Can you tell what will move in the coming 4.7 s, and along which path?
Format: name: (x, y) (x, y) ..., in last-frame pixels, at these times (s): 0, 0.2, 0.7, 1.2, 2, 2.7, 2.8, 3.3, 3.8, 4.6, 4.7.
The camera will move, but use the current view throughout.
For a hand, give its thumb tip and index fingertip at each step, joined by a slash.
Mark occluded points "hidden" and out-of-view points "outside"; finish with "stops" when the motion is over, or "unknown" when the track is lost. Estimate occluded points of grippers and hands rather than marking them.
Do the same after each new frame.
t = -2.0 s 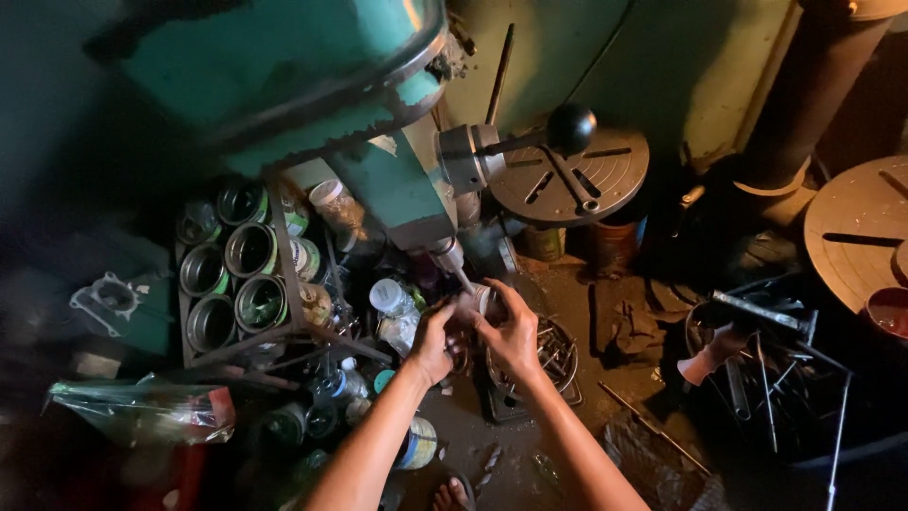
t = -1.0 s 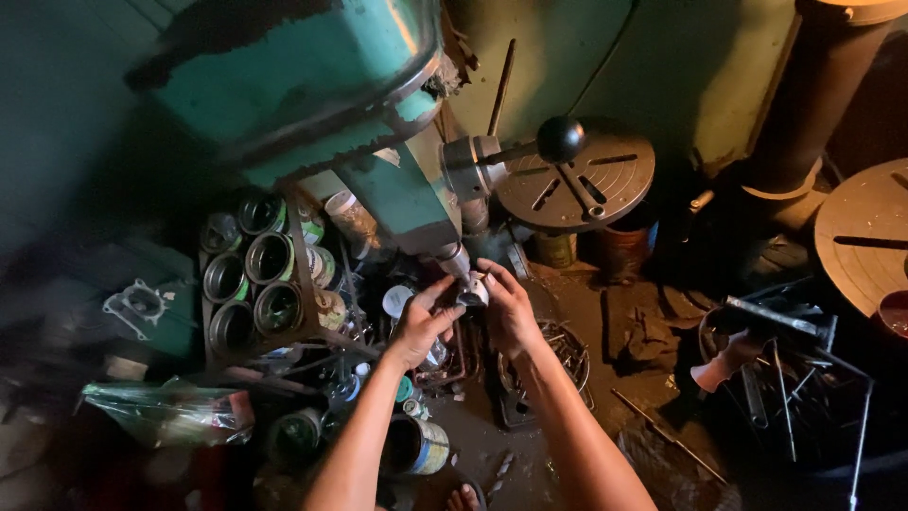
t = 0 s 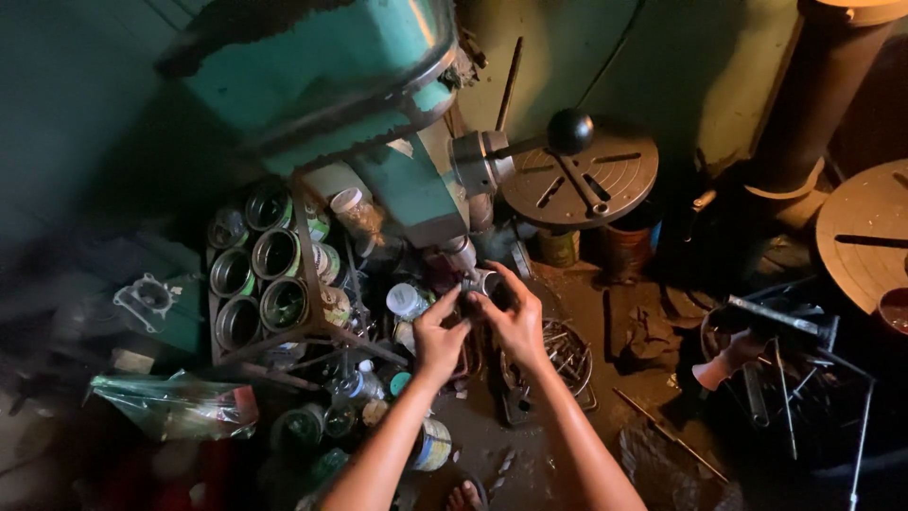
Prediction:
small metal piston: (481, 284) (481, 287) (480, 284) (477, 283) (476, 281) (480, 284) (482, 284) (482, 287) (487, 290) (638, 454) (633, 442)
short steel pin: hidden hidden hidden hidden hidden hidden hidden hidden hidden (554, 397) (573, 403)
left hand: (468, 314)/(455, 282) (473, 314)/(458, 276) (488, 302)/(469, 275) (475, 307)/(448, 270) (483, 303)/(460, 273) (492, 305)/(472, 274) (475, 298)/(466, 277) (460, 313)/(427, 275) (449, 320)/(456, 333) (566, 408)/(566, 401) (590, 413)/(585, 400)
right hand: (474, 297)/(489, 264) (483, 295)/(486, 263) (483, 283)/(499, 264) (481, 288)/(492, 257) (473, 290)/(491, 260) (496, 276)/(494, 266) (469, 301)/(496, 269) (491, 276)/(486, 256) (498, 266)/(477, 275) (675, 476)/(618, 458) (692, 471)/(634, 451)

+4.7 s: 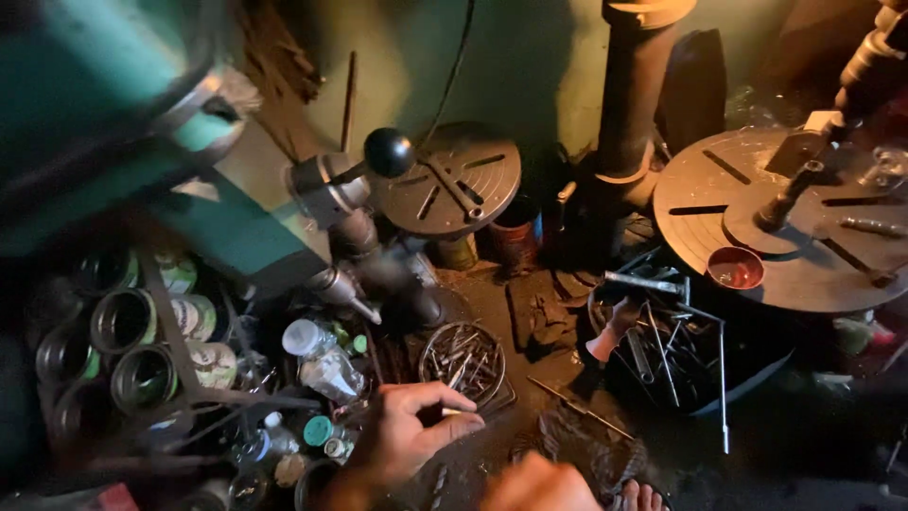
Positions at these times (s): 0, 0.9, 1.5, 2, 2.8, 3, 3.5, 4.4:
small metal piston: (506, 442) (481, 363) (470, 366) (455, 368) (427, 399) (424, 390) (464, 386) (453, 388)
short steel pin: (457, 413) (465, 369) (447, 371) (441, 377) hidden hidden hidden hidden
left hand: (474, 420)/(469, 406) (469, 380)/(462, 361) (451, 375)/(446, 371) (461, 387)/(449, 373) (396, 352)/(449, 380) (393, 347)/(448, 372) (434, 357)/(469, 359) (439, 364)/(464, 373)
right hand: (549, 461)/(510, 450) (495, 335)/(469, 343) (475, 346)/(465, 345) (460, 347)/(452, 353) (430, 395)/(416, 401) (437, 379)/(427, 394) (514, 395)/(516, 398) (572, 423)/(586, 397)

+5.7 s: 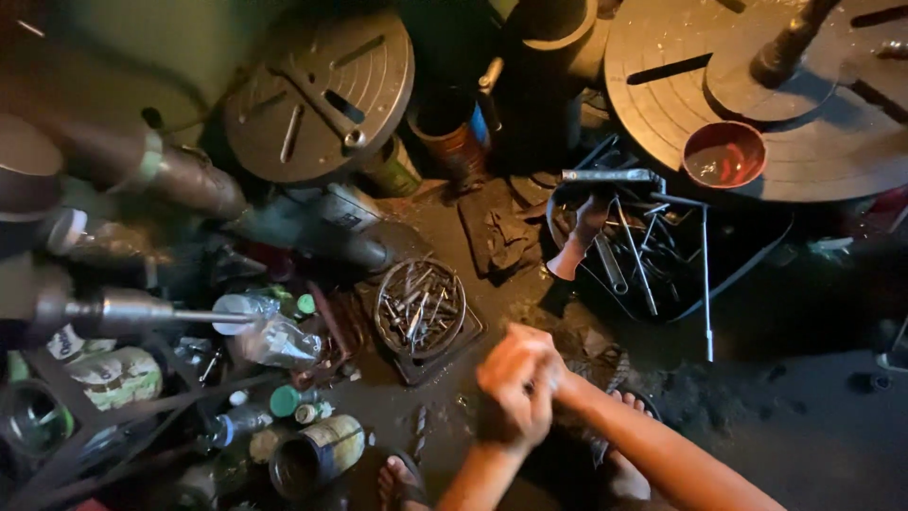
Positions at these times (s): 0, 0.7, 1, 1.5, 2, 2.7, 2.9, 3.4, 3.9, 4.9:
small metal piston: (522, 383) (502, 358) (491, 356) (419, 354) (371, 338) (333, 312) (315, 317) (299, 313) (274, 321) (286, 310)
long thin metal rod tool: hidden (519, 367) (522, 364) (473, 414) outside stops
left hand: (543, 348)/(543, 349) (515, 344)/(516, 354) (498, 334)/(505, 351) (396, 330)/(415, 336) (362, 310)/(389, 316) (315, 313)/(334, 298) (304, 324)/(318, 290) (282, 324)/(303, 289) (258, 343)/(258, 299) (302, 332)/(262, 312)
right hand: (514, 358)/(521, 353) (521, 381)/(522, 377) (528, 376)/(526, 362) (463, 374)/(450, 323) (367, 372)/(353, 328) (334, 335)/(325, 292) (319, 337)/(307, 293) (301, 338)/(295, 291) (267, 323)/(255, 278) (272, 336)/(278, 278)

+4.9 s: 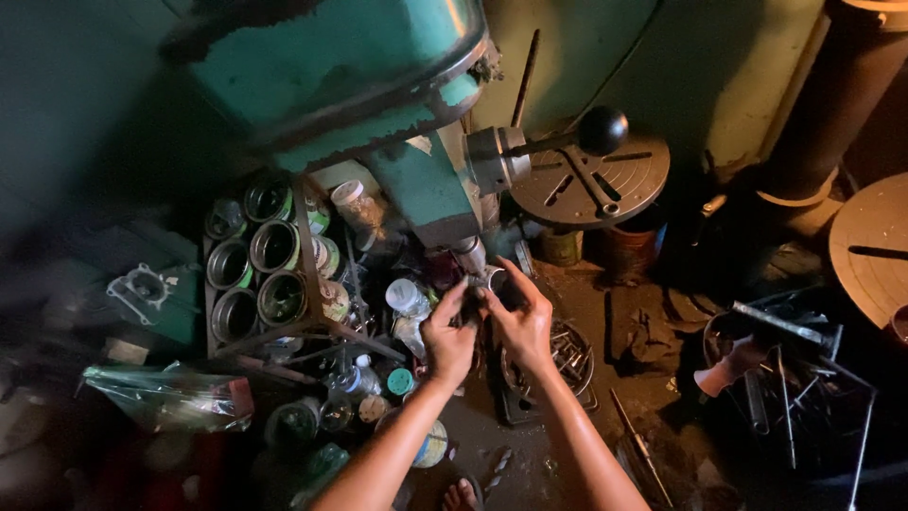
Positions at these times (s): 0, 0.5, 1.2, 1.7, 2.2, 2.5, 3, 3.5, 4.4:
left hand: (477, 308)/(461, 277) (497, 303)/(489, 264) (481, 309)/(453, 266) (487, 315)/(468, 266) (481, 310)/(462, 277) (477, 314)/(463, 287) (496, 306)/(478, 273) (479, 313)/(458, 267) (488, 310)/(483, 288)
right hand: (484, 294)/(504, 259) (504, 271)/(497, 250) (482, 289)/(499, 253) (504, 264)/(492, 257) (496, 278)/(499, 267) (484, 293)/(492, 263) (502, 271)/(491, 257) (485, 291)/(493, 262) (491, 290)/(502, 271)

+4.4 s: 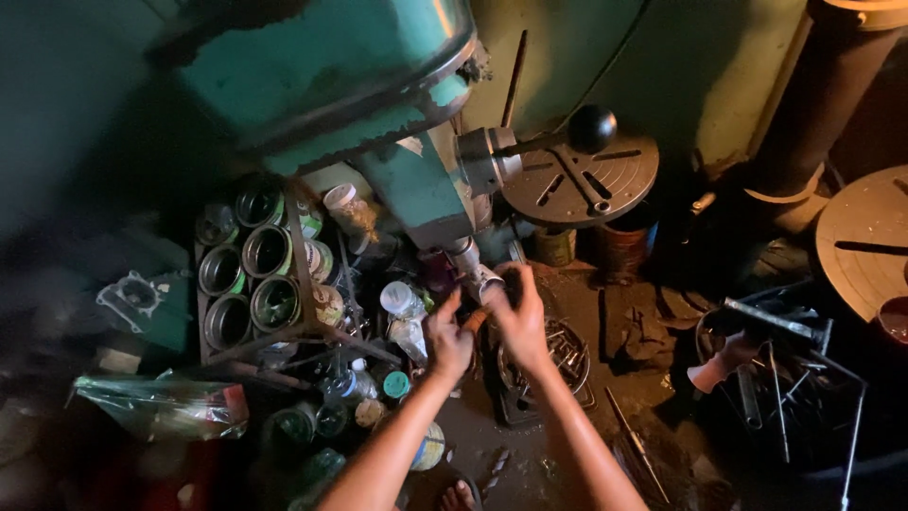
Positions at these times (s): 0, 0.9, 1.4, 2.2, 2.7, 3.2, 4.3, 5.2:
small metal piston: (485, 284) (478, 277) (500, 307) (607, 400) (604, 380) (653, 345) (597, 369) (546, 412)
left hand: (484, 311)/(478, 289) (469, 299)/(456, 268) (505, 354)/(494, 330) (559, 368)/(551, 361) (557, 369)/(553, 369) (612, 371)/(610, 363) (597, 382)/(588, 363) (579, 383)/(583, 404)
right hand: (487, 291)/(498, 271) (474, 285)/(491, 257) (509, 289)/(497, 281) (630, 377)/(599, 384) (636, 354)/(595, 359) (691, 317)/(640, 325) (606, 333)/(588, 349) (541, 396)/(523, 404)

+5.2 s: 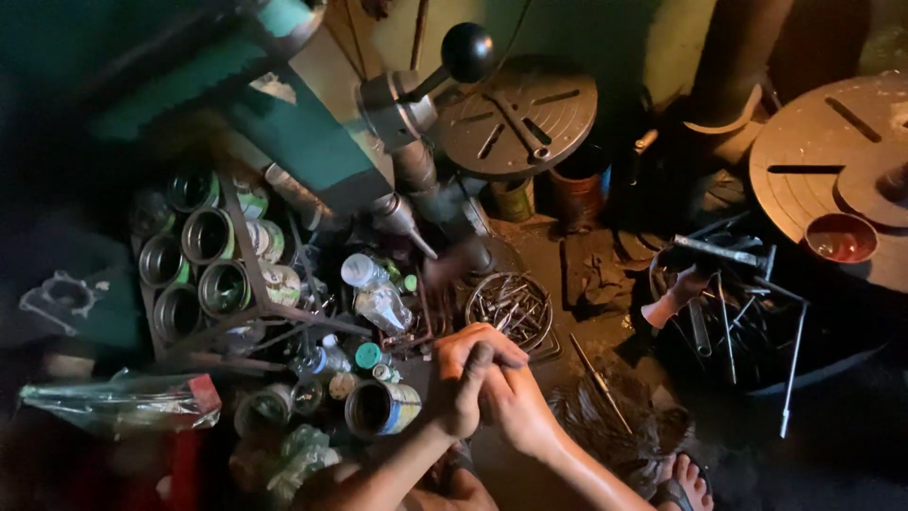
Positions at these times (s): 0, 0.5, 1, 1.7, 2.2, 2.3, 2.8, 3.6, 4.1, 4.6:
small metal piston: (482, 376) (487, 325) (554, 366) (538, 351) (561, 361) (567, 361) (601, 399) (564, 376) (572, 386) (524, 364)
long thin metal rod tool: (600, 383) (603, 379) (605, 375) (598, 398) (580, 399) (579, 399) hidden hidden hidden (569, 358)
left hand: (491, 346)/(513, 364) (498, 325)/(515, 294) (543, 342)/(557, 339) (530, 328)/(539, 334) (563, 340)/(568, 344) (575, 346)/(581, 350) (624, 390)/(618, 387) (586, 371)/(581, 372) (595, 374)/(590, 388) (504, 337)/(522, 343)
right hand: (484, 360)/(470, 370) (517, 303)/(483, 311) (603, 389)/(614, 380) (594, 408)/(600, 406) (578, 407)/(583, 411) (576, 406)/(581, 411) (571, 419)/(568, 409) (547, 407)/(551, 408) (548, 404)/(546, 396) (554, 378)/(567, 334)

